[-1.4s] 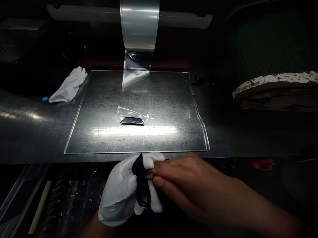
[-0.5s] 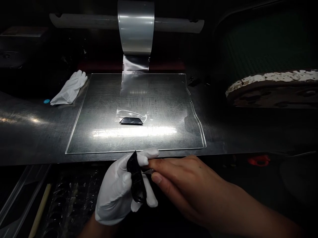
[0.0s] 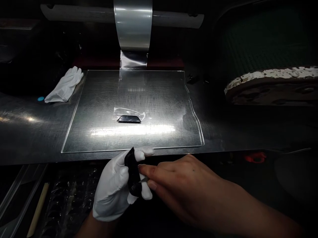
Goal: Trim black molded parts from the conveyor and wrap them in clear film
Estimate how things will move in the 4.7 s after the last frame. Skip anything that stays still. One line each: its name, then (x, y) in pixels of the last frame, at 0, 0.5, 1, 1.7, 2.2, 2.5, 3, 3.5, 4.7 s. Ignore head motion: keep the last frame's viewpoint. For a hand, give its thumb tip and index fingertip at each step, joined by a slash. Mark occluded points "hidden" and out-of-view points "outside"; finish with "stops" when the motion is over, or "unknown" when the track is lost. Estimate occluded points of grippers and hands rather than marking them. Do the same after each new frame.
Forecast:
black trapezoid molded part: (133, 173) (137, 174) (142, 179) (134, 161) (125, 161) (125, 161) (119, 164) (119, 164) (130, 180)
slim trimming knife: (147, 179) (173, 152) (153, 160) (167, 151) (155, 167) (155, 168) (160, 167) (166, 156) (150, 169)
left hand: (129, 164)/(144, 154) (134, 165)/(150, 153) (144, 175)/(153, 172) (131, 154)/(139, 149) (122, 154)/(127, 148) (124, 155)/(127, 147) (113, 163)/(114, 150) (112, 162)/(117, 146) (121, 171)/(146, 155)
right hand: (154, 183)/(138, 172) (177, 157)/(158, 142) (161, 165)/(148, 153) (170, 156)/(159, 151) (160, 172)/(164, 177) (168, 173)/(160, 176) (166, 172)/(148, 162) (171, 162)/(156, 150) (160, 171)/(146, 171)

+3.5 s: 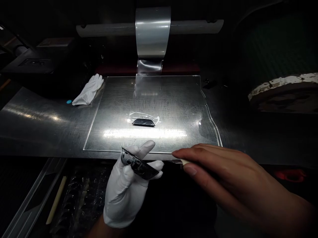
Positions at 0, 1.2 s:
black trapezoid molded part: (139, 165) (150, 183)
slim trimming knife: (184, 163) (168, 173)
left hand: (132, 163)/(136, 148) (140, 172)/(164, 160)
right hand: (189, 169)/(174, 155) (179, 177)/(163, 176)

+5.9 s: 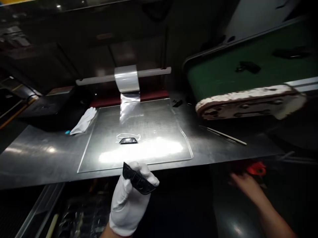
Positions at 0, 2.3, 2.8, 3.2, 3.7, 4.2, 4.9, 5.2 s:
black trapezoid molded part: (139, 180) (141, 130) (128, 127) (135, 119) (138, 131) (127, 137) stops
black trapezoid molded part: (128, 141) (128, 141) (128, 141) (133, 138) (133, 146) (133, 147) (126, 142) (126, 142)
slim trimming knife: (225, 136) (225, 136) (225, 136) (225, 136) (225, 136) (225, 136) (225, 136) (217, 142)
left hand: (128, 178)/(135, 167) (127, 161)/(129, 145) (130, 153)/(134, 142) (123, 140)/(129, 144) (127, 154)/(132, 152) (129, 159)/(133, 151) (117, 135)/(118, 130) unknown
right hand: (223, 161)/(225, 171) (141, 136)/(143, 141) (134, 128)/(135, 129) (141, 124)/(141, 124) (146, 135)/(146, 135) (133, 136)/(136, 138) (212, 137)/(211, 133) (227, 145)/(231, 146)

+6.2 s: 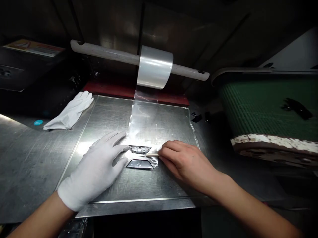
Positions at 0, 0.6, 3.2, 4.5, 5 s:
black trapezoid molded part: (140, 165) (148, 166) hidden hidden hidden
black trapezoid molded part: (298, 108) (298, 108) (298, 108) (298, 108) (307, 88)
slim trimming knife: (157, 155) (247, 176) (232, 173) stops
left hand: (128, 156)/(132, 148) (140, 167)/(150, 164) (105, 199)/(114, 187) unknown
right hand: (163, 155)/(163, 159) (226, 169)/(221, 162) (197, 177)/(190, 172) outside (300, 97)/(303, 91)

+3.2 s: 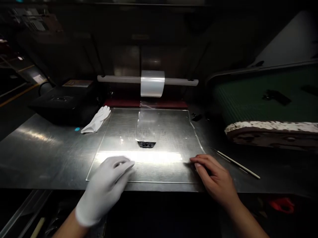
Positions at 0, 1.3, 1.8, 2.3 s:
black trapezoid molded part: (278, 97) (278, 97) (272, 81) hidden
right hand: (196, 163)/(190, 160) outside/(302, 93) (267, 88)/(269, 83) (246, 181)/(236, 182)

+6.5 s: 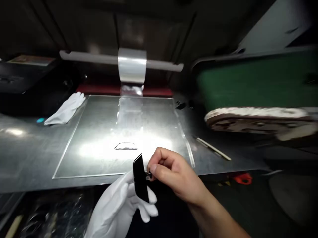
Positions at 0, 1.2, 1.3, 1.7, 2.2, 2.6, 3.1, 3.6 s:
black trapezoid molded part: (141, 178) (151, 190) (148, 191) (148, 192) (147, 191) (146, 193) (140, 194) (138, 207)
left hand: (127, 178)/(148, 184) (149, 184)/(158, 190) (150, 183)/(153, 176) (128, 160)/(133, 163) (133, 176)/(144, 187) (130, 167)/(132, 167) (123, 181)/(151, 194) (133, 207)/(145, 188)
right hand: (147, 170)/(151, 173) (159, 180)/(162, 184) (156, 182)/(160, 185) (155, 186)/(159, 189) (155, 181)/(158, 186) (153, 185)/(156, 188) (156, 193)/(151, 194) (152, 199)/(147, 188)

